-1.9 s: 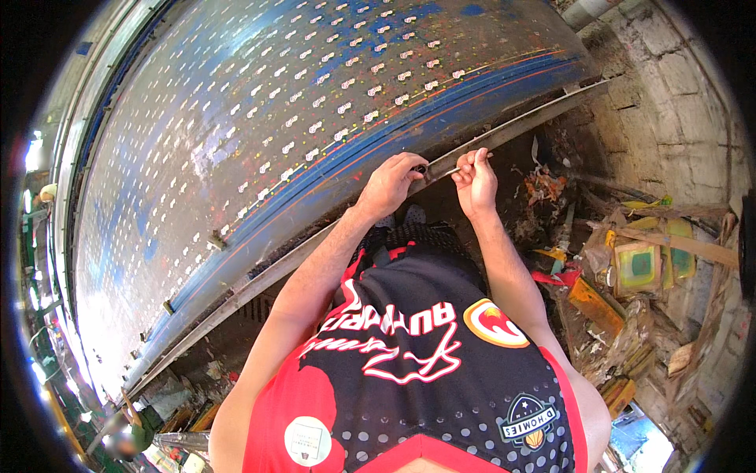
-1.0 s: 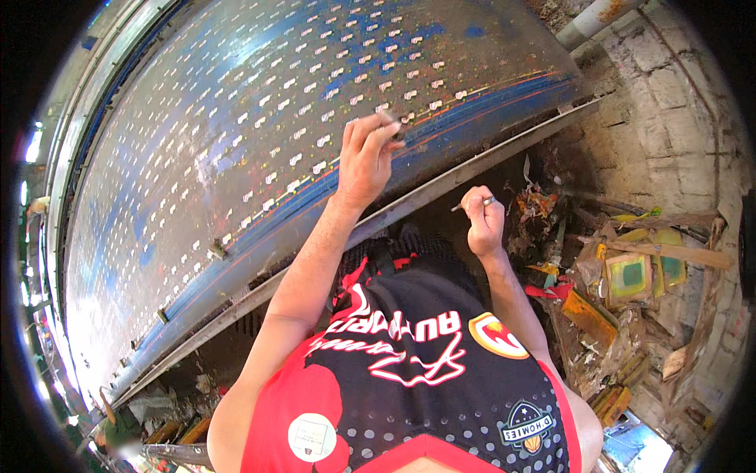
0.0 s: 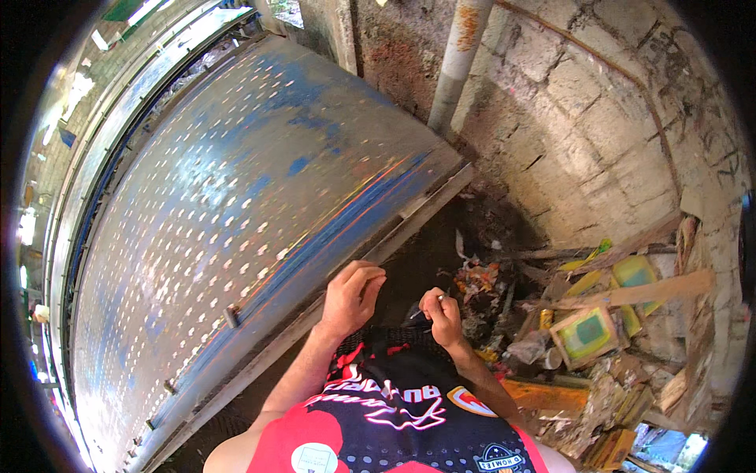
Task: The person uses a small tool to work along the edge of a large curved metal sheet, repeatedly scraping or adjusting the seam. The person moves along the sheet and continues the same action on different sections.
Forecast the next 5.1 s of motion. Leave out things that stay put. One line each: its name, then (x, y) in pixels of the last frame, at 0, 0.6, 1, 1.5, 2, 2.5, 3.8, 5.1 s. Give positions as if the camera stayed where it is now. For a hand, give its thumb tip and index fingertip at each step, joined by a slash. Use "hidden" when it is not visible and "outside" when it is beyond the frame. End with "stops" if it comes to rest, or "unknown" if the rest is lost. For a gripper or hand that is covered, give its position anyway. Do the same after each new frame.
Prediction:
small metal wrench: (428, 307) (459, 188) (441, 125) (436, 79) (384, 67) (344, 55) (282, 11) (198, 71)
left hand: (377, 279)/(377, 273) outside outside outside (411, 32)/(372, 53) (346, 48)/(349, 63) (271, 12)/(275, 13) (219, 55)/(218, 57)
right hand: (429, 294)/(426, 308) (467, 164)/(464, 186) (435, 101)/(443, 119) (424, 69)/(438, 83) (372, 58)/(388, 70) (334, 51)/(349, 60) (278, 11)/(287, 12) (187, 76)/(193, 71)

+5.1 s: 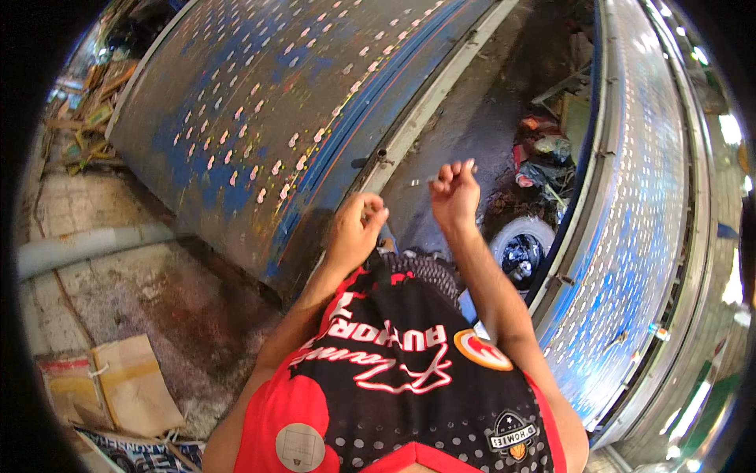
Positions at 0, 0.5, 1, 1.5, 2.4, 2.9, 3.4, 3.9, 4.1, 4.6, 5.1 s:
small metal wrench: (444, 176) (409, 143) (397, 143) (388, 164) (404, 143) (402, 144) (375, 193) (410, 145) (408, 147) (388, 186) (439, 157)
dark metal stopper clamp: (383, 156) (374, 168) (376, 174) (368, 172) (378, 166) (374, 167) (370, 169) (375, 162) (376, 164) (382, 162) (383, 161)
left hand: (384, 212)/(379, 203) (391, 179)/(369, 147) (382, 174)/(374, 149) (370, 169)/(375, 149) (375, 165)/(377, 147) (370, 168)/(374, 148) (371, 170)/(372, 151) (380, 163)/(377, 145) (379, 163)/(377, 147) (379, 163)/(384, 148) (376, 162)/(384, 151)
right hand: (472, 161)/(457, 169) (418, 118)/(412, 133) (401, 121)/(398, 142) (381, 178)/(379, 177) (413, 114)/(408, 129) (412, 116)/(407, 132) (377, 204)/(375, 196) (417, 122)/(415, 140) (417, 118)/(414, 134) (387, 213)/(382, 209) (436, 153)/(434, 163)

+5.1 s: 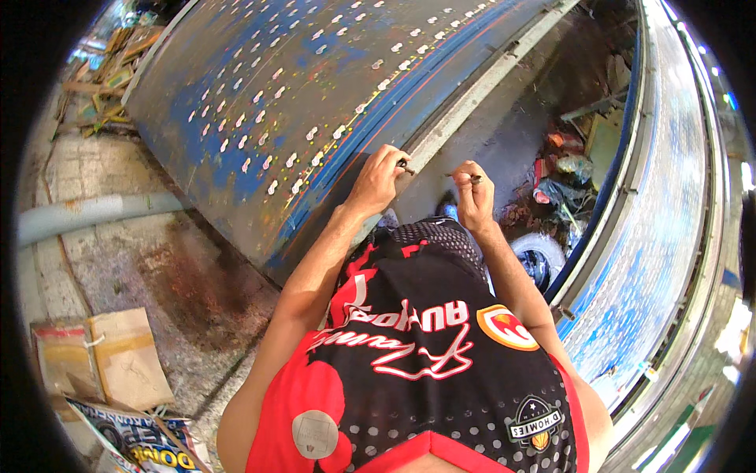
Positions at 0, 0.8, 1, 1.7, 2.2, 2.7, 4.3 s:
small metal wrench: (463, 176) (462, 170) (462, 175) (531, 109) (513, 65) (508, 62) (539, 66)
dark metal stopper clamp: (513, 50) (513, 50) (513, 50) (513, 50) (510, 52) (511, 51) (510, 20)
left hand: (397, 168)/(407, 158) (390, 135)/(391, 130) (370, 118)/(370, 110) (416, 99)/(416, 87) (506, 70)/(501, 42) (504, 63)/(502, 45) (508, 29)/(503, 24)
right hand: (461, 171)/(457, 180) (474, 149)/(461, 166) (474, 157)/(461, 172) (538, 100)/(525, 105) (528, 55)/(520, 60) (515, 48)/(509, 57) (541, 58)/(533, 67)

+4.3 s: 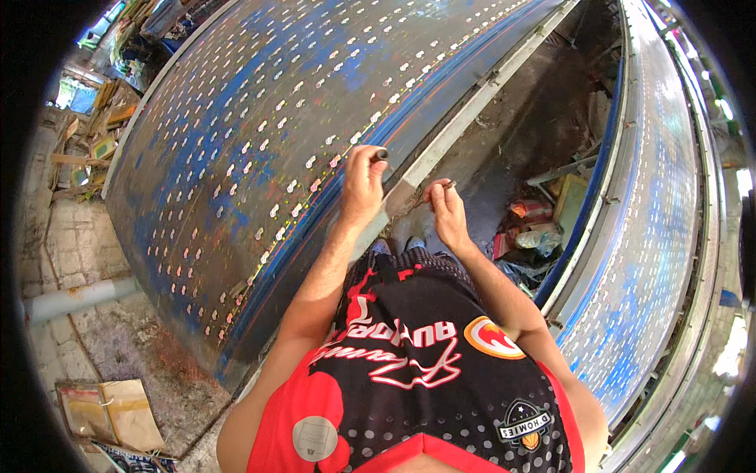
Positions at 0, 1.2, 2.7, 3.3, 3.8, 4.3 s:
small metal wrench: (433, 195) (467, 132) (499, 79) (496, 84) stops
dark metal stopper clamp: (379, 155) (343, 159) stops
left hand: (384, 161)/(380, 153) (441, 134)/(439, 124) (493, 93)/(487, 75) stops
right hand: (434, 185)/(427, 195) (471, 125)/(462, 132) (504, 70)/(498, 76) (499, 76)/(493, 82) (495, 76)/(487, 83) (499, 77)/(494, 82)

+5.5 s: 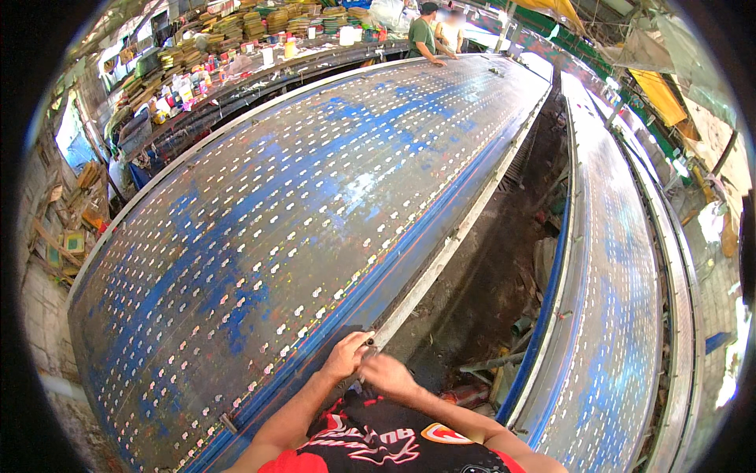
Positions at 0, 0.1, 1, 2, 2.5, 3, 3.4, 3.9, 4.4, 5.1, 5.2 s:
small metal wrench: (369, 364) (364, 381) (415, 346) (463, 236) (458, 239) (462, 234) (456, 253) (466, 234) (465, 233) (463, 234) (459, 246)
dark metal stopper clamp: (369, 343) (371, 343) (313, 318) hidden hidden hidden hidden hidden hidden hidden hidden
left hand: (367, 350)/(372, 334) (368, 347)/(374, 334) (322, 335)/(318, 324) (453, 252)/(446, 230) (453, 249)/(447, 231) (451, 250)/(447, 232) (446, 245)/(446, 234) stops
right hand: (371, 375)/(363, 366) (368, 390)/(359, 381) (413, 346)/(411, 341) (466, 226)/(461, 232) (461, 226)/(456, 234) (463, 227)/(460, 230) (455, 264)/(453, 256) (468, 224)/(464, 231) (466, 222)/(463, 230) (463, 230)/(461, 235) (454, 249)/(454, 248)

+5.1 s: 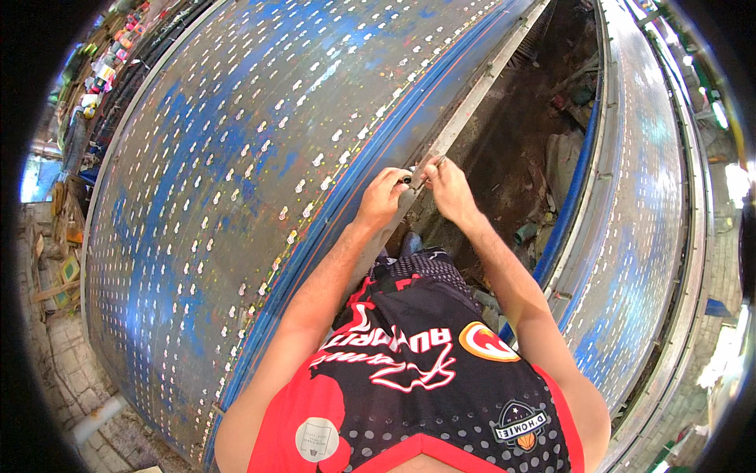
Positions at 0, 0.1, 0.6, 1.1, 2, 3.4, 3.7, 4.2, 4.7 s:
small metal wrench: (428, 175) (419, 196) (421, 214) (453, 181) (497, 81) (492, 73) (498, 73) stops
dark metal stopper clamp: (406, 180) (406, 180) (406, 179) (335, 166) hidden hidden hidden hidden hidden
left hand: (404, 186)/(409, 174) (404, 186)/(408, 173) (403, 181)/(407, 173) (343, 177)/(340, 164) (491, 87)/(488, 66) (486, 87)/(485, 69) (479, 83)/(483, 69) (482, 85)/(479, 74) (491, 91)/(484, 70)
right hand: (427, 171)/(425, 174) (411, 204)/(411, 199) (416, 217)/(420, 213) (450, 174)/(449, 180) (509, 73)/(502, 79) (491, 58)/(489, 70) (497, 66)/(493, 75) (498, 72)/(498, 78) (504, 67)/(498, 76)

